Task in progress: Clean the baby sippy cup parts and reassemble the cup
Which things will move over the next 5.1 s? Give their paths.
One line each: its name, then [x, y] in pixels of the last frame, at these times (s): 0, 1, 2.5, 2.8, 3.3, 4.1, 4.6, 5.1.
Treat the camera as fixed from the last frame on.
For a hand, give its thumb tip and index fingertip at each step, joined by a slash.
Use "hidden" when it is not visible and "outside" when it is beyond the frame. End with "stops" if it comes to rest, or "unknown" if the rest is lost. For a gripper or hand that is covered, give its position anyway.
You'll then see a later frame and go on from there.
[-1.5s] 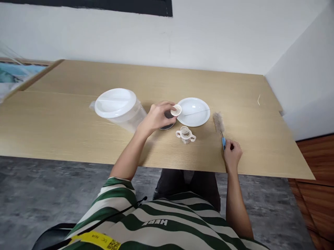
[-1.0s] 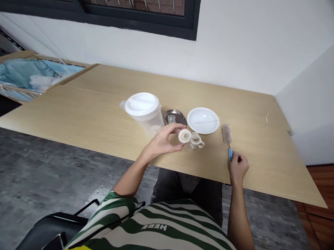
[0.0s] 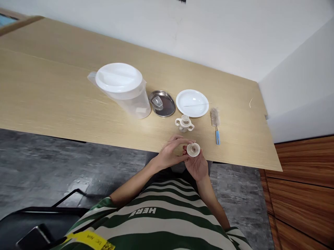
white screw-on lid ring with spout: [194, 149] [187, 118] [200, 122] [201, 127] [199, 137] [200, 127] [194, 135] [194, 143]
left hand: [191, 156]/[193, 143] [190, 125]/[187, 116] [198, 128]/[198, 121] [199, 129]/[202, 125] [201, 135]/[201, 131] [190, 128]/[190, 122] [193, 139]/[196, 133] [194, 146]/[195, 143]
right hand: [200, 148]/[188, 146] [189, 117]/[190, 114] [206, 118]/[200, 117] [207, 126]/[202, 123] [206, 136]/[199, 129] [204, 127]/[199, 126] [199, 135]/[195, 129] [199, 144]/[194, 135]

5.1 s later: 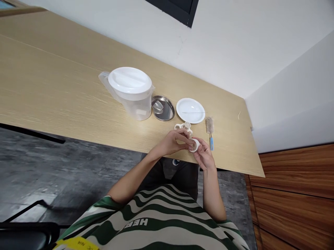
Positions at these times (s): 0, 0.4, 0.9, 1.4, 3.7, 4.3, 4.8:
white screw-on lid ring with spout: [194, 145] [192, 145] [194, 148] [192, 146] [185, 127] stops
left hand: [195, 147]/[195, 145] [194, 146]/[190, 148] [195, 148]/[187, 142] [193, 148]/[186, 142] [189, 135]/[186, 123] stops
right hand: [199, 146]/[193, 139] [196, 147]/[190, 139] [199, 149]/[193, 140] [198, 146]/[193, 143] [193, 130]/[182, 132] [181, 129]/[190, 126] [187, 132]/[187, 124]

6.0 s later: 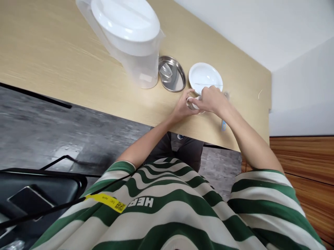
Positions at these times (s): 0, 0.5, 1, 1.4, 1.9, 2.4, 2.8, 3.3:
clear plastic dome cap: [166, 72] [166, 72] [166, 72] [166, 72] [166, 72] [170, 72] [180, 69] [197, 99]
left hand: [202, 111]/[195, 91] [200, 110]/[195, 92] [195, 111]/[194, 95] [195, 111]/[194, 96] [194, 112]/[188, 93] [170, 78]/[172, 74] [180, 75]/[180, 66] [197, 104]/[198, 93]
right hand: [191, 100]/[201, 96] [194, 103]/[200, 97] [193, 106]/[199, 96] [195, 105]/[198, 101] [226, 119]/[225, 118] [234, 127]/[231, 128] stops

